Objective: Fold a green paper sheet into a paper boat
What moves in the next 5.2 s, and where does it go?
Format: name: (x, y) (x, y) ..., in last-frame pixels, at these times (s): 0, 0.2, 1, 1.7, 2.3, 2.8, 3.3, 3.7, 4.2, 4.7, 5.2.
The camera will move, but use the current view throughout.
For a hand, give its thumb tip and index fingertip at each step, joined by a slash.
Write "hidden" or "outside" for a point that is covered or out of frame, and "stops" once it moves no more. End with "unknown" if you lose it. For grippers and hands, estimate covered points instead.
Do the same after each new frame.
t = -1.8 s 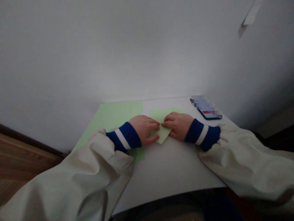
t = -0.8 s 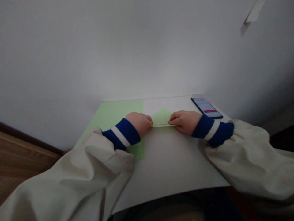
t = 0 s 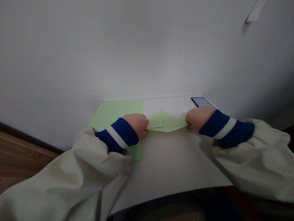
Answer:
left hand: (146, 129)/(144, 129) (153, 128)/(154, 127) (157, 126)/(151, 125) (158, 126)/(153, 126) (156, 128)/(151, 127) (150, 130)/(146, 123) (145, 131)/(143, 124) (146, 133)/(144, 124) (159, 130)/(153, 122) (159, 129)/(152, 123) (156, 128)/(152, 122)
right hand: (190, 124)/(192, 124) (183, 126)/(180, 124) (168, 122)/(173, 122) (164, 125)/(168, 124) (165, 125)/(171, 125) (168, 127)/(173, 126) (168, 127)/(174, 127) (169, 128)/(175, 128) (166, 127)/(171, 126) (164, 128)/(170, 125) (168, 129)/(172, 125)

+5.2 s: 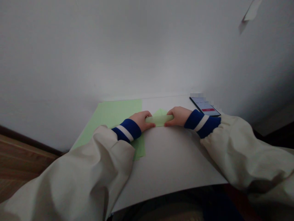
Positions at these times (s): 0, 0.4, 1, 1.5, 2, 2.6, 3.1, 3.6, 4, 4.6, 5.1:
folded green paper sheet: (160, 119) (161, 119) (161, 120) (161, 120) (161, 121) (160, 121) (160, 120) (159, 120) (159, 117) (161, 111) (162, 114)
left hand: (155, 125)/(150, 120) (153, 126)/(149, 121) (152, 126)/(147, 122) (152, 127)/(147, 123) (151, 127)/(147, 123) (151, 127)/(147, 122) (145, 127)/(143, 120) (149, 123)/(144, 120) (150, 124)/(148, 116) (150, 119)/(152, 110) (148, 120)/(151, 115)
right hand: (165, 125)/(169, 122) (169, 125)/(173, 122) (177, 124)/(183, 122) (182, 124)/(191, 123) (183, 126)/(192, 123) (180, 114)/(180, 114) (168, 123)/(166, 118) (167, 126)/(165, 116) (167, 123)/(167, 115) (172, 110)/(170, 112) (168, 113)/(163, 103)

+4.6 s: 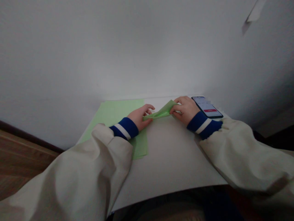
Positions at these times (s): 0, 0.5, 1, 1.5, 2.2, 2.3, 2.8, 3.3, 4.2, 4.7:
left hand: (151, 120)/(154, 110) (150, 120)/(153, 115) (150, 121)/(152, 115) (152, 120)/(152, 117) (154, 125)/(162, 123) (154, 125)/(159, 122) (154, 121)/(151, 123) (152, 121)/(153, 117) (150, 119)/(154, 118) (147, 120)/(156, 118)
right hand: (173, 111)/(171, 113) (169, 114)/(165, 104) (169, 121)/(168, 121) (167, 122)/(166, 117) (168, 123)/(169, 118) (169, 124)/(169, 118) (170, 124)/(166, 120) (166, 123)/(158, 121) (163, 124)/(153, 122) (168, 123)/(159, 124)

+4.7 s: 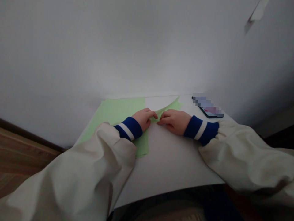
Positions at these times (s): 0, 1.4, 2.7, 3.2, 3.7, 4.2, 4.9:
folded green paper sheet: (162, 112) (162, 113) (164, 118) (164, 120) (163, 116) (160, 108) (164, 117)
left hand: (147, 120)/(156, 119) (149, 124)/(161, 111) (156, 133)/(158, 122) (155, 131)/(155, 121) (153, 124)/(154, 122) (149, 116)/(154, 108) (154, 122)/(163, 114)
right hand: (167, 124)/(158, 125) (165, 123)/(162, 123) (169, 119)/(173, 111) (169, 114)/(170, 111) (171, 108)/(171, 107) (173, 117)/(170, 116) (169, 116)/(171, 110)

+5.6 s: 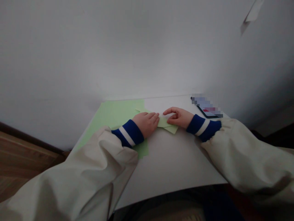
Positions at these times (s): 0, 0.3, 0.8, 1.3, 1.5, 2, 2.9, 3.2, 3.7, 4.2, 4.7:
folded green paper sheet: (163, 122) (163, 122) (163, 125) (164, 123) (163, 123) (164, 122) (164, 122) (164, 124) (163, 122) (156, 116) (151, 110)
left hand: (156, 123)/(158, 119) (156, 125)/(160, 121) (154, 128)/(165, 121) (157, 128)/(163, 126) (157, 127)/(161, 127) (159, 129)/(165, 127) (158, 129)/(163, 128) (153, 129)/(161, 130) (154, 128)/(161, 128) (151, 123)/(159, 117) (148, 108)/(137, 94)
right hand: (167, 122)/(164, 115) (168, 122)/(165, 117) (174, 126)/(164, 124) (167, 124)/(168, 124) (167, 123)/(169, 124) (166, 123)/(170, 123) (163, 125)/(173, 122) (166, 125)/(173, 122) (166, 125)/(170, 124) (168, 124)/(172, 123) (174, 120)/(174, 119)

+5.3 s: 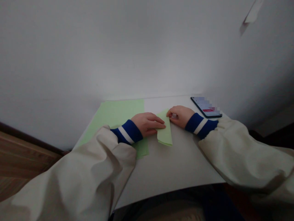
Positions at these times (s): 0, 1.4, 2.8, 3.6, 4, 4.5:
folded green paper sheet: (164, 128) (161, 122) (162, 123) (163, 123) (162, 122) (163, 119)
left hand: (158, 129)/(166, 128) (159, 126)/(156, 120) (158, 124)/(160, 117) (158, 127)/(160, 124) stops
right hand: (170, 118)/(168, 117) (167, 125)/(167, 124) (167, 123)/(168, 122) (171, 131)/(165, 125) (169, 127)/(165, 125) (165, 122)/(169, 123)

